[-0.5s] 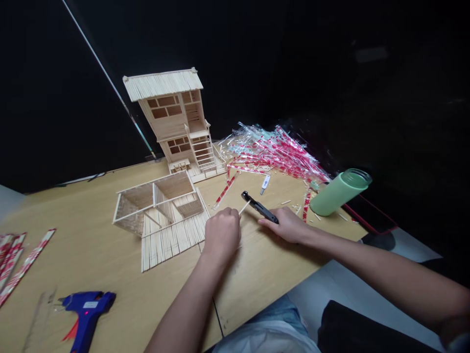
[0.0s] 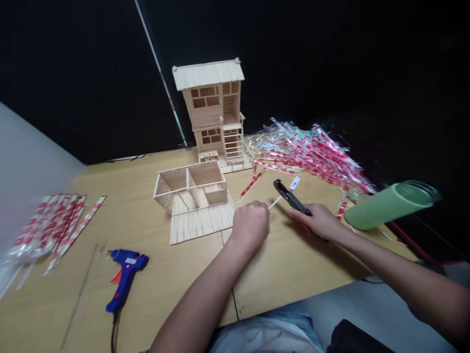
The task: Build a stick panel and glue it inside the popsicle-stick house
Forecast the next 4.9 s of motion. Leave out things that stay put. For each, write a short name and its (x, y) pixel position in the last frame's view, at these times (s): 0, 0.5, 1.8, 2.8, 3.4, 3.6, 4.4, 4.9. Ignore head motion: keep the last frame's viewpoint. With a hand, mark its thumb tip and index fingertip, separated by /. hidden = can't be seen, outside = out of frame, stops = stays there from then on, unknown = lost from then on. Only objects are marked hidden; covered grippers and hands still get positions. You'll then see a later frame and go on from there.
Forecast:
black cutting pliers: (292, 199) (290, 208) (287, 191) (297, 194) (299, 193) (298, 193) (305, 188) (310, 193)
thin wooden stick: (273, 205) (239, 235) hidden hidden hidden hidden hidden hidden
left hand: (266, 213)/(262, 216) (233, 241)/(228, 246) (252, 218)/(253, 217) (286, 157)/(284, 159) (300, 168)/(295, 169) unknown
right hand: (287, 211)/(302, 227) (284, 205)/(282, 218) (282, 187)/(278, 193) (292, 190)/(279, 200) (293, 189)/(281, 197) (292, 190)/(281, 198) (297, 187)/(287, 194) (298, 193)/(292, 197)

